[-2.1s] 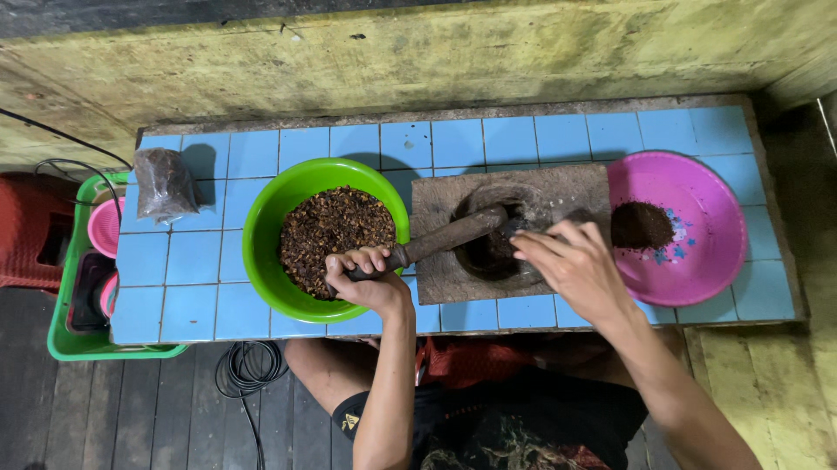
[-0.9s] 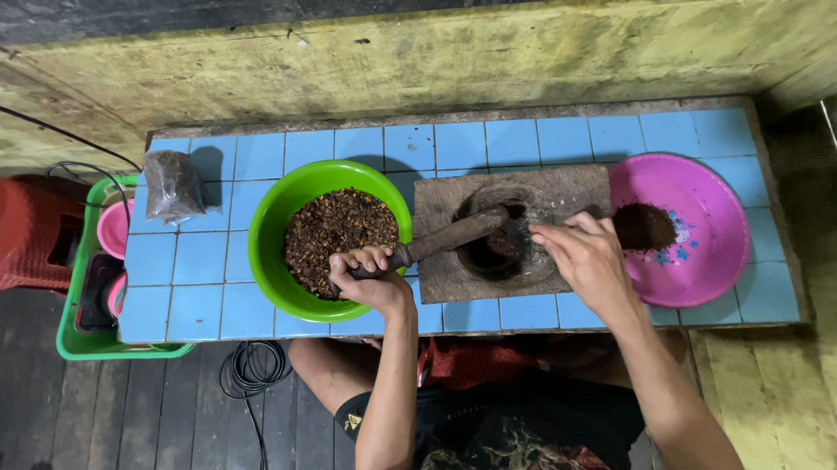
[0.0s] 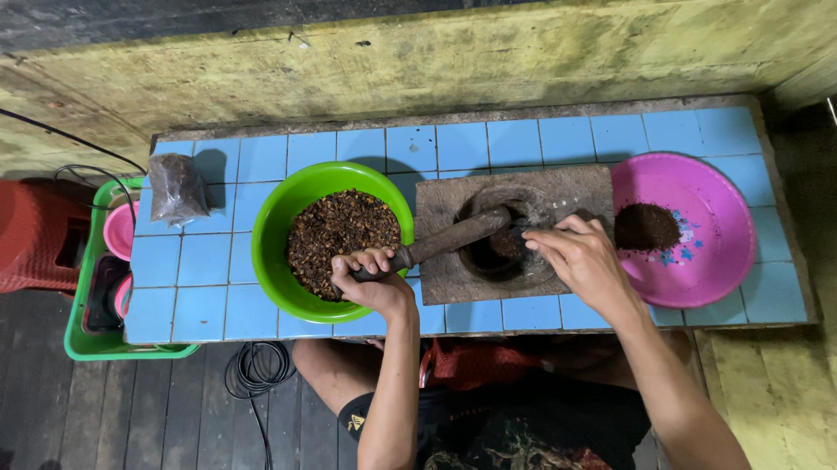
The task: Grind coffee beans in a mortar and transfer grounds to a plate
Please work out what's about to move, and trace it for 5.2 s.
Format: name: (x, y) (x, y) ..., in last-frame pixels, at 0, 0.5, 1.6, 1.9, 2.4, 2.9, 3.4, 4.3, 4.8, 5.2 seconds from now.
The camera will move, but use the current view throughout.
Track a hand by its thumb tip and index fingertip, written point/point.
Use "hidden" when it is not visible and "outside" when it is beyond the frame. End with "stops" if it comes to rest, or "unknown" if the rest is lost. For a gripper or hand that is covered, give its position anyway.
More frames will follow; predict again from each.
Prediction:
wooden pestle: (432, 245) (430, 246) (491, 233) (498, 238) (500, 231) (502, 243) (509, 239) (525, 237) (516, 227) (514, 234)
metal spoon: (524, 234) (549, 244) (611, 199) (613, 199) (612, 203) (607, 205) (607, 207) (607, 208) (600, 208) (599, 208)
left hand: (337, 259)/(355, 272) (336, 259)/(355, 272) (450, 202)/(450, 235) (479, 209)/(480, 241) (476, 203)/(490, 227) (464, 216)/(479, 248) (490, 205)/(504, 238) (514, 201)/(521, 241) (509, 191)/(513, 230) (505, 195)/(524, 222)
right hand: (535, 247)/(526, 241) (564, 258)/(556, 252) (668, 226)/(629, 218) (669, 229)/(627, 221) (667, 229)/(626, 222) (667, 232)/(625, 224) (668, 235)/(624, 227) (666, 235)/(625, 227) (659, 234)/(618, 227) (659, 235)/(619, 228)

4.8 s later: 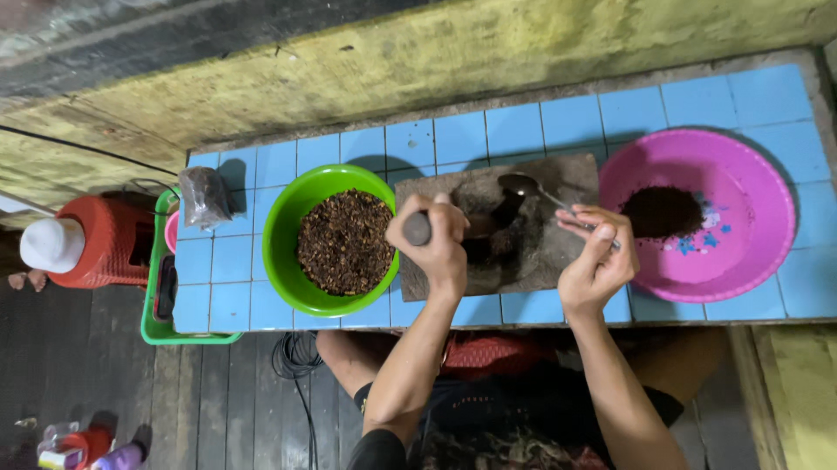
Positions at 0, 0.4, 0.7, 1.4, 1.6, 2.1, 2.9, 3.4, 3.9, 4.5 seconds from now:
wooden pestle: (455, 227) (462, 233) (452, 226) (444, 241) (456, 250) (444, 237) (460, 242) (471, 233) (459, 241) (456, 240)
left hand: (446, 193)/(453, 231) (452, 195)/(470, 221) (454, 183)/(453, 221) (439, 211)/(440, 247) (459, 221)/(455, 256) (426, 206)/(433, 245) (450, 208)/(467, 238) (487, 201)/(477, 230) (463, 209)/(461, 241) (447, 202)/(459, 230)

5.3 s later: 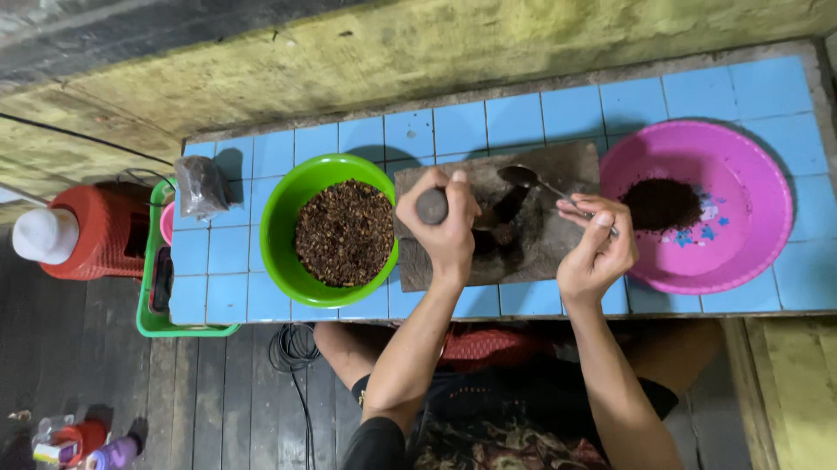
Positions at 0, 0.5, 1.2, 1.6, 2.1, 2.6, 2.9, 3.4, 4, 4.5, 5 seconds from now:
wooden pestle: (466, 221) (455, 233) (448, 228) (450, 234) (456, 232) (475, 239) (470, 228) (456, 223) (452, 231) (443, 231) (446, 232)
left hand: (464, 173)/(466, 211) (436, 211)/(448, 247) (434, 202)/(450, 234) (427, 202)/(448, 236) (441, 202)/(457, 236) (477, 213)/(477, 242) (477, 201)/(474, 238) (449, 199)/(453, 237) (446, 206)/(454, 243) (419, 198)/(436, 227) (430, 195)/(439, 222)
right hand: (611, 215)/(579, 211) (612, 214)/(577, 210) (606, 214)/(574, 211) (601, 213)/(572, 210) (603, 215)/(571, 212) (602, 218)/(569, 217) (601, 214)/(569, 215) (602, 212)/(570, 210) (599, 214)/(570, 214) stops

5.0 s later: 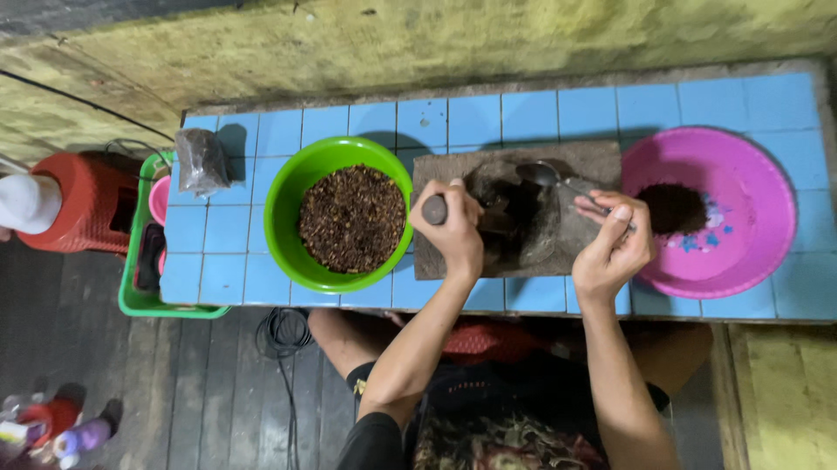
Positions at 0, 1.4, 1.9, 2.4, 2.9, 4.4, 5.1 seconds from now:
left hand: (459, 181)/(468, 209) (468, 199)/(472, 235) (459, 181)/(467, 222) (458, 182)/(468, 218) (468, 185)/(482, 217) (454, 188)/(471, 221) (460, 188)/(478, 227)

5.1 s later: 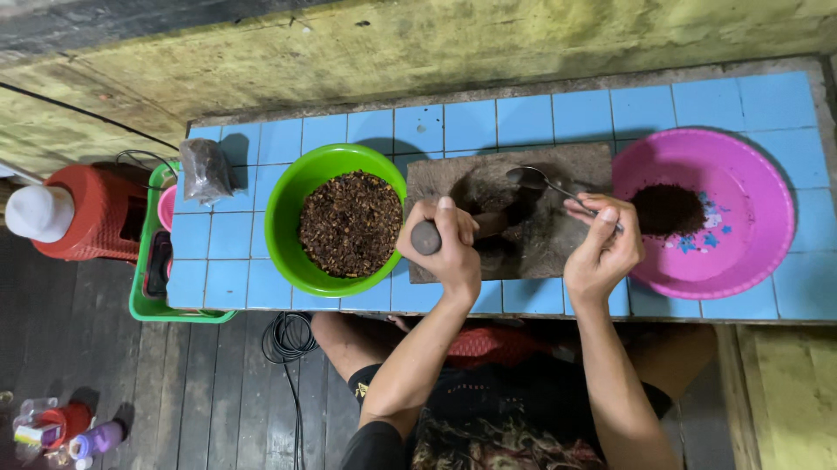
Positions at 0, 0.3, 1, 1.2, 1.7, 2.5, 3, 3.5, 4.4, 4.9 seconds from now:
wooden pestle: (466, 228) (474, 227) (463, 229) (475, 218) (470, 214) (407, 234) (399, 225) (402, 226) (412, 226) (412, 226)
metal spoon: (562, 193) (563, 193) (562, 195) (563, 193) (562, 192) (537, 198) (500, 234) (507, 228) (521, 209) (504, 220)
left hand: (447, 194)/(466, 231) (457, 189)/(473, 221) (447, 187)/(464, 225) (474, 177)/(483, 206) (455, 179)/(468, 211) (316, 216)/(322, 239) (316, 221)/(327, 240) (315, 229)/(331, 246) (320, 230)/(334, 246) (319, 237)/(336, 252)
right hand: (617, 209)/(585, 209) (616, 209)/(585, 209) (614, 208)/(582, 209) (616, 207)/(584, 207) (615, 207)/(583, 208) (569, 196)/(553, 205) (511, 243)/(508, 238) (516, 242)/(513, 239) (530, 219)/(524, 213) (512, 233)/(499, 227)

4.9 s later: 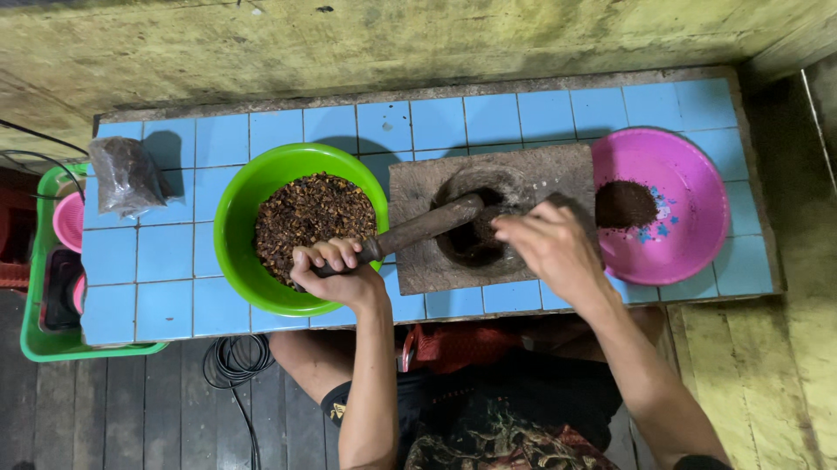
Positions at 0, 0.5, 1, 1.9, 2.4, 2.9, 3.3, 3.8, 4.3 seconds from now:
metal spoon: (498, 225) (517, 205) (517, 247) (518, 234) (514, 227) (525, 223) (516, 212) (519, 213) (510, 217)
right hand: (507, 237)/(493, 232) (530, 212)/(525, 207) (533, 254)/(528, 249) (532, 230)/(533, 233) (527, 223)/(527, 225) (544, 219)/(542, 224) (524, 219)/(520, 218) (534, 219)/(535, 221) (525, 222)/(520, 228)

